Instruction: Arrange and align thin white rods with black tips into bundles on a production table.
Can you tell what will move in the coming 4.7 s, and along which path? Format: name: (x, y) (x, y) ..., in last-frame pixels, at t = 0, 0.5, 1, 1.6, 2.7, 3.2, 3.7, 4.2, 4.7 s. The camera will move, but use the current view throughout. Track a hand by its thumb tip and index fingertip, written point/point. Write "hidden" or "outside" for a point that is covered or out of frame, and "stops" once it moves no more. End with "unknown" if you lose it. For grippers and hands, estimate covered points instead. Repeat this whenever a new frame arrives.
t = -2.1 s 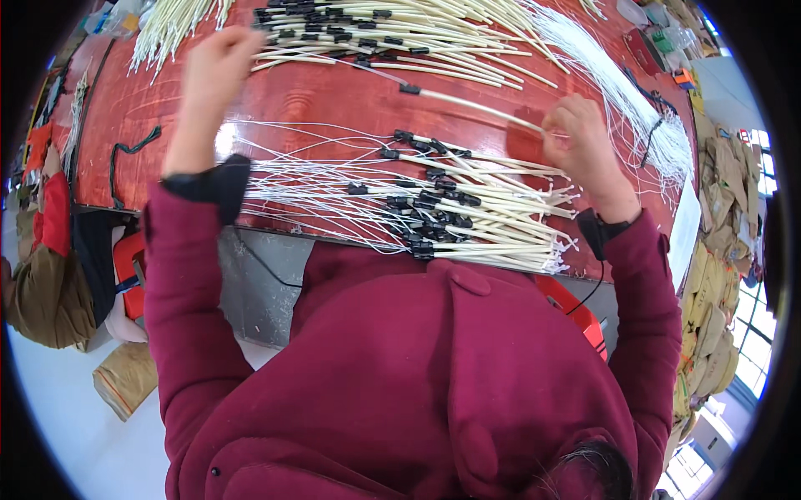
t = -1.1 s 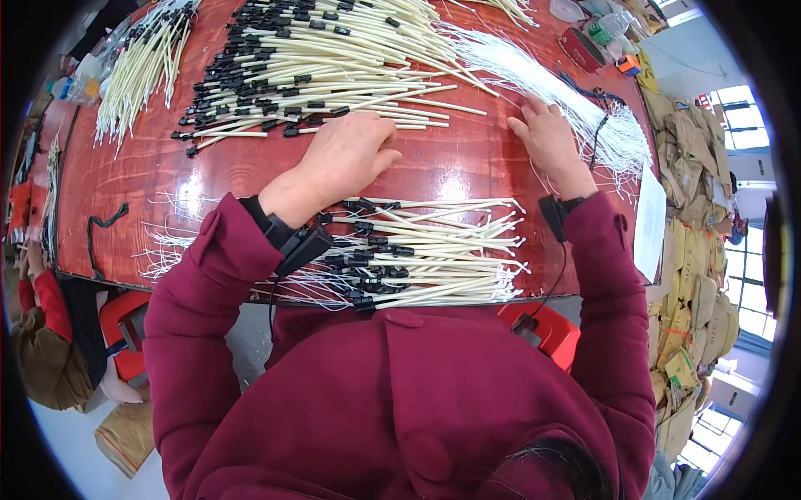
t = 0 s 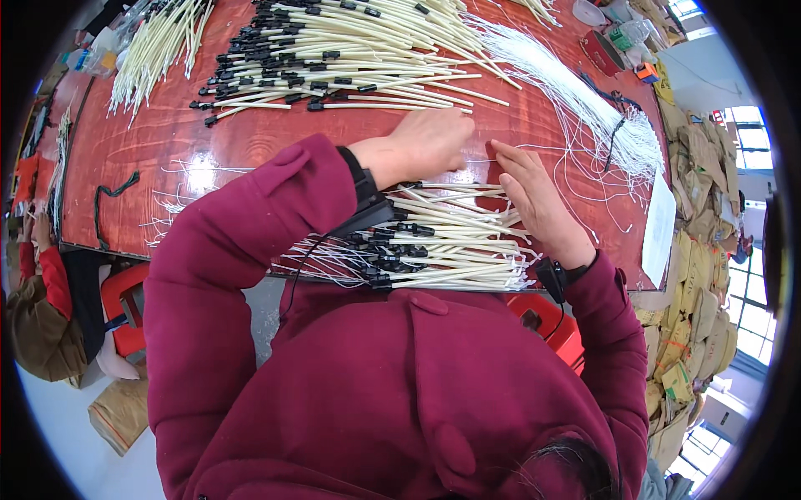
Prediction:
white rod with black tip: hidden hidden hidden (321, 121) (259, 140) (375, 139) (367, 127) (354, 124) (339, 124)
thin white string: (507, 150) (471, 152) (447, 158) (427, 157) (418, 157) (465, 155) (468, 146) (495, 158) (458, 150)
left hand: (453, 150)/(453, 143) (417, 143)/(414, 137) (392, 121)/(387, 105) (344, 121)/(348, 112) (282, 138)/(285, 130) (405, 147)/(412, 141) (430, 143)/(438, 135) (424, 140)/(423, 134) (401, 140)/(402, 126)
right hand: (503, 177)/(496, 157) (520, 180)/(515, 155) (522, 187)/(519, 163) (521, 184)/(517, 165) (513, 188)/(516, 164) (481, 190)/(481, 154) (500, 170)/(491, 136) (515, 189)/(514, 151) (500, 195)/(502, 144)

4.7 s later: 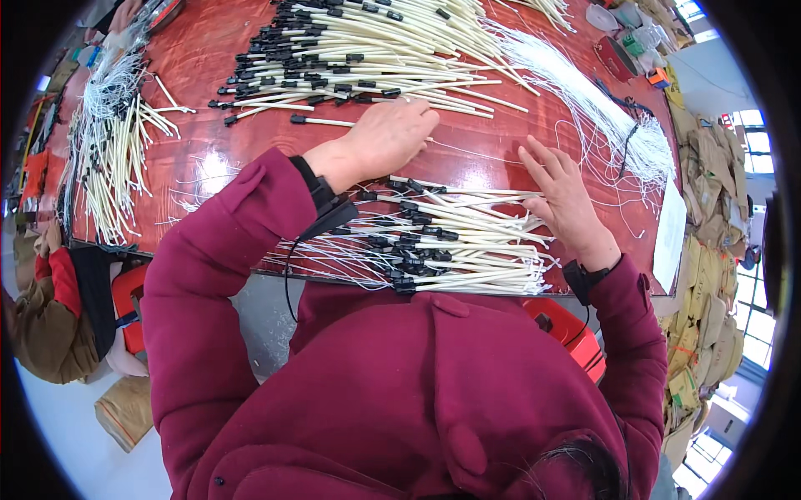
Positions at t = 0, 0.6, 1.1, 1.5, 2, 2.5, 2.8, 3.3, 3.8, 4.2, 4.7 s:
white rod with black tip: (363, 126) (424, 139) (425, 137) (420, 141) (424, 145) (425, 158) (423, 157) (441, 151) (473, 173) hidden hidden
thin white string: (482, 155) hidden hidden hidden hidden hidden hidden (299, 134) (283, 174) hidden hidden
bundle of black-tipped rods with strings: (432, 242) (432, 242) (432, 242) (432, 242) (432, 242) (432, 242) (432, 242) (432, 242) (432, 242) (431, 234) (440, 224)
left hand: (424, 143)/(425, 130) (482, 158)/(479, 148) (360, 110)/(355, 101) (366, 123)/(365, 112) (370, 114)/(366, 112) (361, 153)/(365, 143) (363, 155)/(362, 150) (200, 132)/(198, 131) (436, 208)/(436, 111) (458, 283)/(493, 195) (449, 253)/(488, 197)
right hand: (520, 200)/(522, 150) (489, 204)/(499, 141) (491, 161)/(487, 124) (481, 163)/(478, 153) (484, 158)/(483, 155) (484, 152)/(483, 150) (486, 152)/(484, 150) (505, 152)/(504, 151) (538, 176)/(541, 161) (549, 202)/(551, 180) (542, 213)/(546, 189)

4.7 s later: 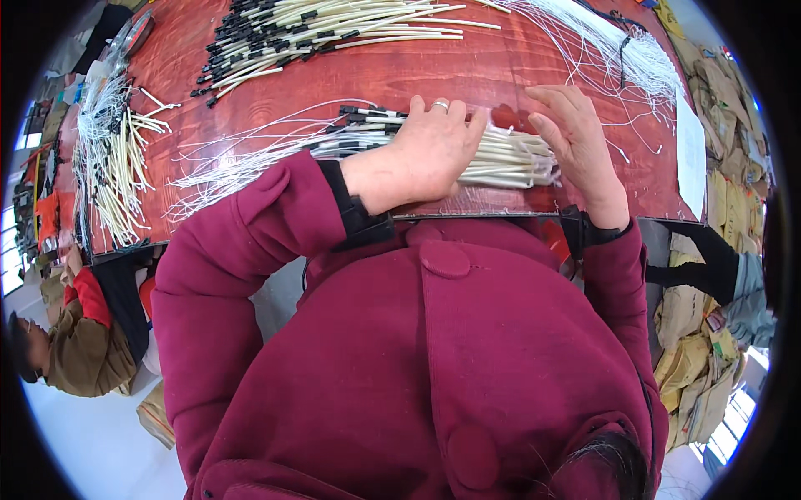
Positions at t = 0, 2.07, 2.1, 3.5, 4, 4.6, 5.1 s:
bundle of black-tipped rods with strings: (425, 147) (459, 103) (459, 101) (397, 63) (402, 63) (394, 80) (383, 92)
left hand: (447, 181)/(475, 114) (478, 117)/(463, 111) (476, 113)/(461, 110) (413, 80)/(393, 39) (418, 93)/(400, 42) (354, 131)/(359, 51) (385, 108)/(387, 91)
right hand: (534, 118)/(533, 93) (480, 95)/(450, 99) (476, 96)/(448, 100) (363, 84)/(387, 26) (338, 111)/(366, 51) (330, 123)/(357, 53) (338, 132)/(363, 74)

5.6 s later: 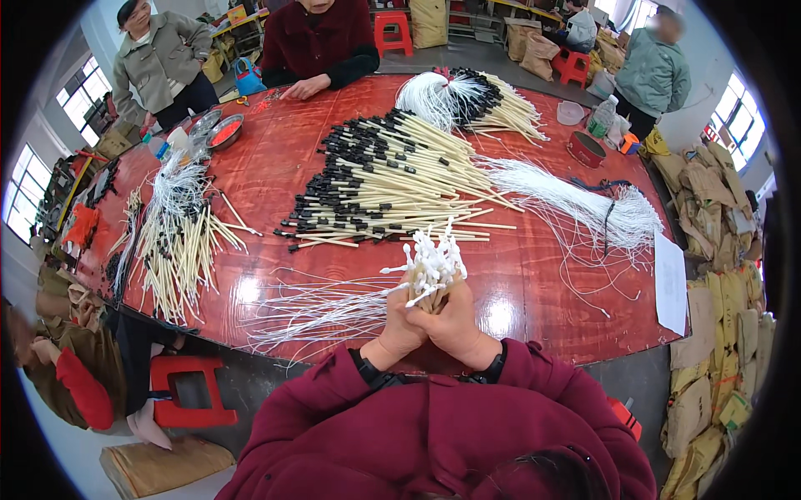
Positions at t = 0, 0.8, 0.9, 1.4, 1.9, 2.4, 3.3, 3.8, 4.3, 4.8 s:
bundle of black-tipped rods with strings: (429, 282) (410, 294) (408, 297) (418, 299) (421, 298) (421, 297) (432, 279) (437, 283) (434, 278) (429, 275)
left hand: (435, 295)/(431, 286) (436, 321)/(435, 296) (435, 325)/(437, 296) (424, 331)/(428, 317) (430, 328)/(431, 306) (429, 329)/(432, 308) (445, 307)/(441, 285) (450, 304)/(441, 274) stops
right hand: (399, 310)/(421, 269) (395, 315)/(416, 266) (395, 316)/(415, 268) (402, 319)/(417, 271) (402, 319)/(416, 274) (398, 317)/(415, 272) (400, 310)/(419, 259) (406, 317)/(421, 265) (415, 307)/(422, 276) (412, 311)/(428, 260)

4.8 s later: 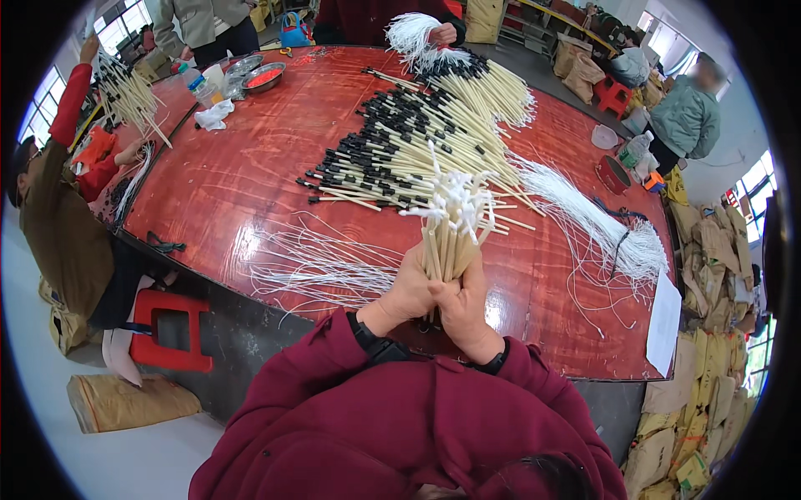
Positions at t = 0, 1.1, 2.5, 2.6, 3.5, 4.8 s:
bundle of black-tipped rods with strings: (448, 250) (82, 224) (191, 197) (187, 200) (188, 210) (188, 211)
left hand: (462, 279)/(463, 251) (89, 213)/(79, 203) (190, 202)/(185, 196) (193, 206)/(180, 199) (198, 204)/(167, 194) unknown
right hand: (427, 280)/(449, 235) (390, 300)/(385, 302) (403, 288)/(399, 295) (396, 297)/(392, 303) (397, 300)/(394, 304) (449, 304)/(442, 306)

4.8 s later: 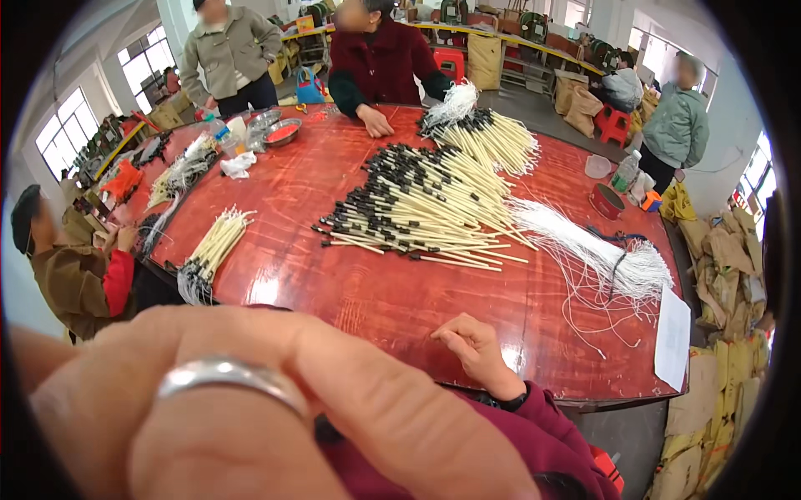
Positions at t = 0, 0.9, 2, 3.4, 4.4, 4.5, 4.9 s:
left hand: (154, 381)/(160, 295) (232, 313)/(242, 242) (354, 296)/(365, 249) (461, 311)/(464, 277) (464, 280)/(465, 240) (465, 275)/(465, 237) (462, 269)/(463, 239)
right hand: (442, 333)/(436, 335) (435, 325)/(429, 328) (423, 332)/(421, 334) (555, 269)/(569, 249) (568, 314)/(576, 290) (559, 318)/(570, 296) (552, 321)/(560, 304)

